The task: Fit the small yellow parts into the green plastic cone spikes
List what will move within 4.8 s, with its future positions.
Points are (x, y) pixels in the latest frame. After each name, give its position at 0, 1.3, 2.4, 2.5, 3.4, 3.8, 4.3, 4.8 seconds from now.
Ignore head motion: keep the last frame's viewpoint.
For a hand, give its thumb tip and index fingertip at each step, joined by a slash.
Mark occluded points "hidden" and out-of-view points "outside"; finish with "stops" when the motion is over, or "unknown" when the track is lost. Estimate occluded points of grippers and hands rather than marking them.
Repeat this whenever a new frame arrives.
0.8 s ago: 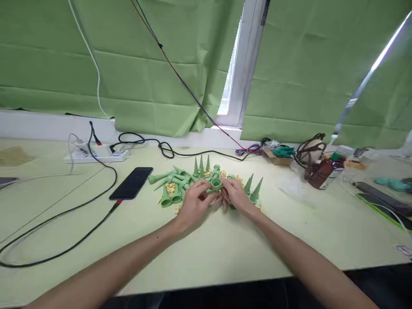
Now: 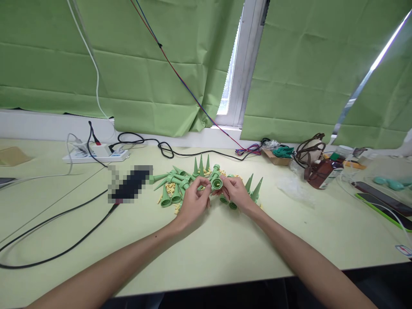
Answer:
green plastic cone: (216, 184) (218, 188) (211, 189) (211, 189) (211, 188) (211, 187) (213, 183) (210, 189)
left hand: (213, 185)/(212, 188) (219, 194)/(221, 190) (213, 182)/(216, 194) (214, 182)/(214, 196) (214, 183)/(213, 199) (211, 181)/(215, 195) (218, 190)/(216, 197) (215, 191)/(214, 195)
right hand: (220, 175)/(228, 197) (220, 178)/(230, 194) (209, 194)/(225, 203) (208, 195)/(223, 204) (205, 196)/(222, 208) (207, 193)/(219, 208) (223, 176)/(226, 189) (225, 174)/(225, 181)

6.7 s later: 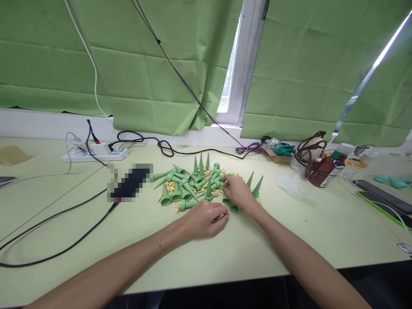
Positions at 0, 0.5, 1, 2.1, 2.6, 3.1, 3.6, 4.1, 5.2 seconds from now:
green plastic cone: (209, 192) (209, 192) (209, 192) (209, 192) (209, 192) (209, 192) (209, 192) (209, 190) (197, 177)
small yellow part: hidden hidden (222, 189) (211, 183) (211, 183) (211, 183) (219, 176) (221, 174) (214, 182)
left hand: (225, 216)/(220, 225) (225, 215)/(219, 224) (219, 196)/(218, 202) (207, 180)/(206, 193) (207, 180)/(206, 193) (207, 180)/(206, 192) (204, 178)/(205, 184) (214, 191)/(213, 195) (204, 175)/(201, 184)
right hand: (228, 188)/(222, 184) (228, 188)/(222, 184) (225, 186)/(221, 186) (214, 186)/(210, 186) (215, 186)/(211, 186) (215, 185)/(211, 185) (220, 178)/(217, 178) (222, 176)/(219, 175) (215, 184)/(213, 184)

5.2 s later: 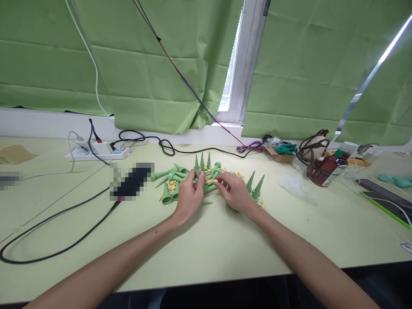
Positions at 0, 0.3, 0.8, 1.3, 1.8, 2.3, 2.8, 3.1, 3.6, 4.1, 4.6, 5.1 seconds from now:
green plastic cone: (198, 176) (200, 178) (201, 177) (201, 177) (202, 179) (201, 179) (199, 177) (201, 178) (202, 179) (203, 180) stops
left hand: (204, 174)/(202, 182) (207, 176)/(205, 184) (208, 177)/(205, 185) (209, 177)/(205, 184) (212, 180)/(209, 184) (211, 179)/(209, 182) (210, 176)/(207, 180) (211, 178)/(208, 182) (211, 180)/(209, 183) (211, 179)/(209, 183) (212, 181)/(210, 185) (212, 182)/(210, 187)
right hand: (216, 183)/(214, 183) (214, 185)/(212, 185) (214, 185)/(212, 186) (215, 185)/(213, 186) (215, 184)/(213, 185) (215, 183)/(213, 185) (216, 183)/(213, 184) (215, 183)/(213, 185) (214, 183)/(216, 189) (214, 187)/(212, 182) (214, 187)/(215, 188) (214, 185)/(219, 193)

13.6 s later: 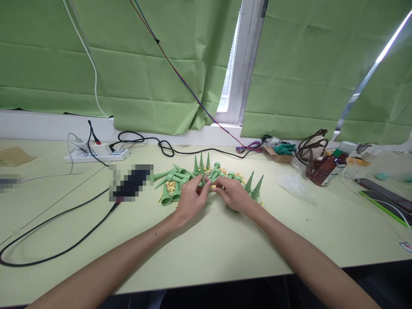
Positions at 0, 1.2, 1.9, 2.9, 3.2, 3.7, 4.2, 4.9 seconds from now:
green plastic cone: (203, 181) (205, 183) (207, 186) stops
left hand: (212, 182)/(208, 189) (214, 184)/(211, 188) (213, 190)/(214, 189) stops
right hand: (214, 188)/(216, 191) (216, 187)/(216, 190) (216, 187)/(218, 189) (217, 187)/(217, 189) (217, 186)/(217, 188) (217, 186)/(217, 188) (217, 186)/(217, 189) (216, 185)/(213, 182)

